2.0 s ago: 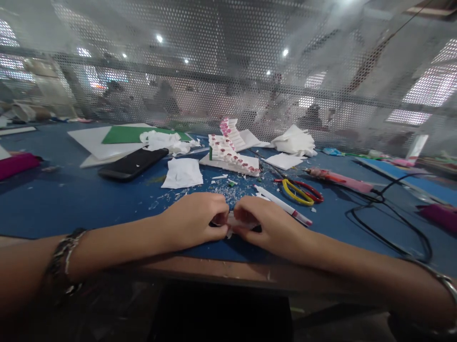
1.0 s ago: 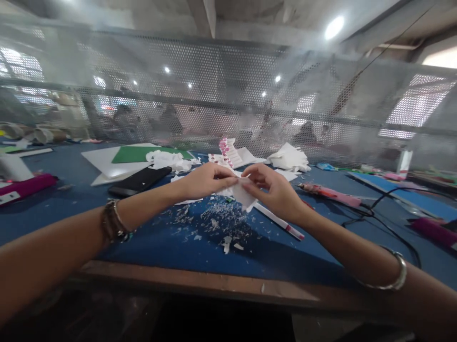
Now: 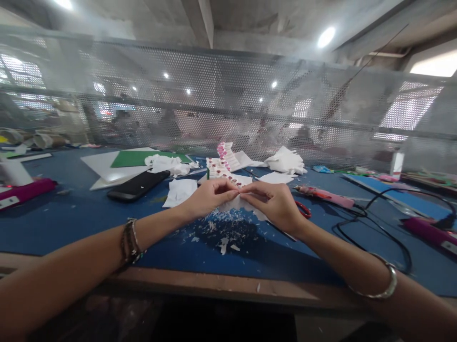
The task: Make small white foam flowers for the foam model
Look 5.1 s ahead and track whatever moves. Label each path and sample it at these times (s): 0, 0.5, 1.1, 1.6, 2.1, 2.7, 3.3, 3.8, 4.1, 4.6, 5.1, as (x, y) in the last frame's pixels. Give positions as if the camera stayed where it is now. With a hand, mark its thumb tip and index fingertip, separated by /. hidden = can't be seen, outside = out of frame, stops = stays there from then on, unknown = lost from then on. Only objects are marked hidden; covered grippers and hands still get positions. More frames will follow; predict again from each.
thin white tissue piece: (238, 204) (246, 208) (253, 211) (241, 209) (245, 207) (242, 214) (236, 203) (243, 203) (240, 203) (244, 216) (241, 214)
left hand: (240, 193)/(238, 197) (246, 199)/(242, 200) (242, 196)/(239, 199) (243, 200)/(237, 201) (240, 200)/(239, 201) (234, 190)/(231, 197) (238, 189)/(240, 198) (238, 195)/(236, 196) (239, 193)/(235, 195) (232, 213)/(227, 218) (232, 238)/(229, 242)
right hand: (241, 196)/(237, 197) (243, 198)/(244, 200) (241, 194)/(247, 196) (242, 199)/(242, 202) (242, 194)/(243, 197) (242, 197)/(238, 196) (243, 198)/(239, 191) (243, 191)/(240, 193) (244, 194)/(242, 196) (235, 223)/(237, 214) (239, 237)/(239, 240)

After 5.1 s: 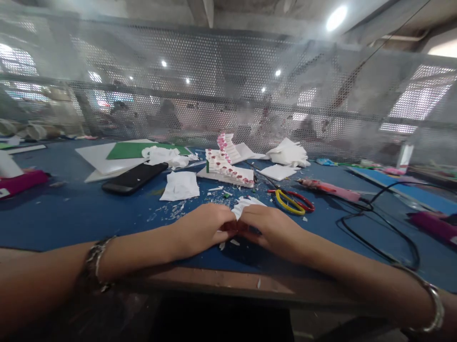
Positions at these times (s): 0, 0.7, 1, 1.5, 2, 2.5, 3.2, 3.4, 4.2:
left hand: (232, 232)/(229, 237) (227, 237)/(227, 247) (229, 234)/(221, 239) (225, 230)/(219, 235) (227, 239)/(224, 236) stops
right hand: (239, 231)/(239, 234) (237, 239)/(241, 245) (236, 235)/(238, 241) (235, 237)/(239, 242) (237, 241)/(236, 244) (238, 240)/(238, 243) (234, 236)/(234, 241) stops

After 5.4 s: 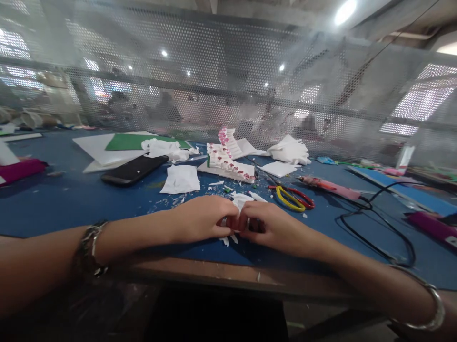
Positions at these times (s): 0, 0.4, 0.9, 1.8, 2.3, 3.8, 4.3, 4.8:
thin white tissue piece: (241, 203) (242, 199) (250, 194) (250, 194) (255, 194) (248, 192) (249, 191) (243, 185)
left hand: (229, 231)/(229, 232) (239, 211)/(235, 216) (248, 179)/(248, 183) (246, 175)/(244, 183) (252, 183)/(249, 183) (248, 177)/(243, 178) stops
right hand: (242, 232)/(241, 235) (244, 209)/(242, 212) (247, 180)/(244, 180) (247, 182)/(246, 181) (249, 179)/(251, 181) (249, 186)/(244, 183) (251, 183)/(246, 179) (253, 184)/(251, 183)

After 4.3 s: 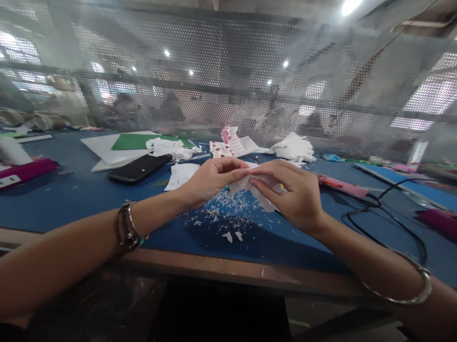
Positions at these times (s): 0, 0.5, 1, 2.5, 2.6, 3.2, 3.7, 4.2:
thin white tissue piece: (252, 187) (246, 181) (256, 189) (258, 193) (258, 193) (256, 195) (261, 198) (260, 199)
left hand: (250, 173)/(250, 175) (252, 176)/(249, 176) (251, 179)/(251, 180) (253, 179)/(250, 173) (252, 180)/(246, 178) (254, 177)/(249, 176) (256, 184)/(261, 178) (251, 182)/(255, 179)
right hand: (254, 180)/(249, 176) (256, 180)/(254, 180) (254, 179)/(256, 185) (253, 179)/(254, 176) (252, 180)/(253, 177) (254, 180)/(255, 179) (257, 180)/(260, 181) (256, 185)/(258, 187)

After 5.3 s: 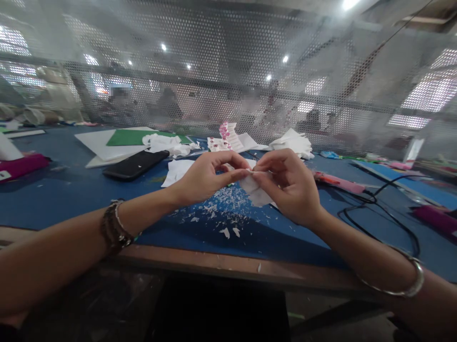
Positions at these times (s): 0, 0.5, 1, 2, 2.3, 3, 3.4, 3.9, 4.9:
thin white tissue piece: (256, 189) (254, 188) (246, 181) (248, 179) (247, 181) stops
right hand: (257, 177)/(259, 168) (250, 178)/(245, 173) (252, 177)/(246, 177) (251, 178)/(246, 174) (252, 179)/(246, 174) (254, 176)/(251, 176) (251, 177)/(252, 179) (252, 177)/(255, 180) (251, 176)/(242, 174)

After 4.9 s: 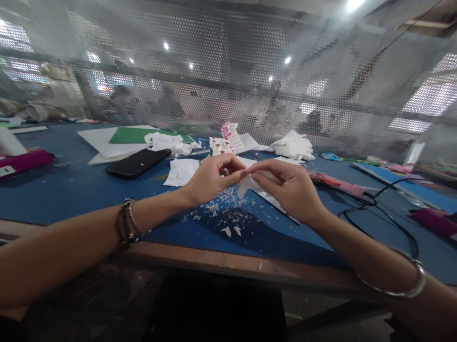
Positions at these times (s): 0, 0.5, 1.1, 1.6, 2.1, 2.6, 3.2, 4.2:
thin white tissue piece: (248, 182) (249, 181) (248, 183) (247, 184) (246, 184) (247, 184) (255, 181) (261, 190)
right hand: (254, 176)/(245, 173) (253, 181)/(243, 174) (255, 175)/(254, 178) (251, 182)/(245, 178) (252, 182)/(242, 176) (252, 177)/(251, 177) (256, 174)/(256, 175) (254, 173)/(258, 176)

